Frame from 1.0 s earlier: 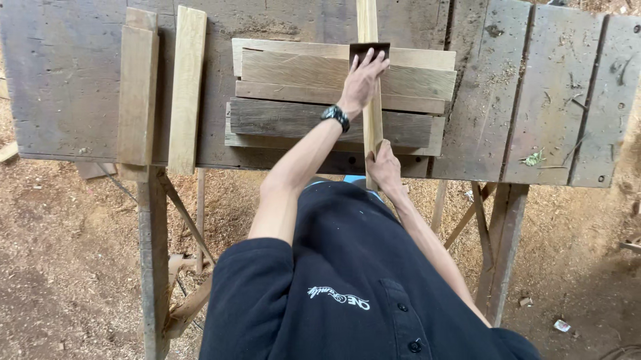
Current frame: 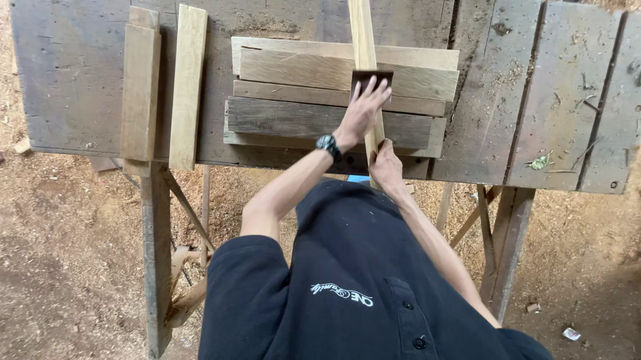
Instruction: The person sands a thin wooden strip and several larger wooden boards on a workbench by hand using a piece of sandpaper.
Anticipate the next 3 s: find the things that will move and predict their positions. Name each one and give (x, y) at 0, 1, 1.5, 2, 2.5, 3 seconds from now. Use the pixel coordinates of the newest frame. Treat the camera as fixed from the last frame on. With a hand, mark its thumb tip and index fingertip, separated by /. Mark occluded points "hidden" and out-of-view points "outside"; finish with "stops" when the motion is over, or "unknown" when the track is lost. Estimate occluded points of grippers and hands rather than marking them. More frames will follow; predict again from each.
thin pale wooden strip: (366, 60) (360, 69) (364, 86) (363, 71) (360, 64) (359, 60)
dark sandpaper piece: (372, 80) (362, 104) (356, 109) (376, 91) (371, 79) (369, 75)
left hand: (368, 105)/(389, 87) (350, 108)/(343, 83) (351, 123)/(351, 104) (375, 110)/(379, 84) (365, 101)/(375, 77) (373, 96)/(377, 77)

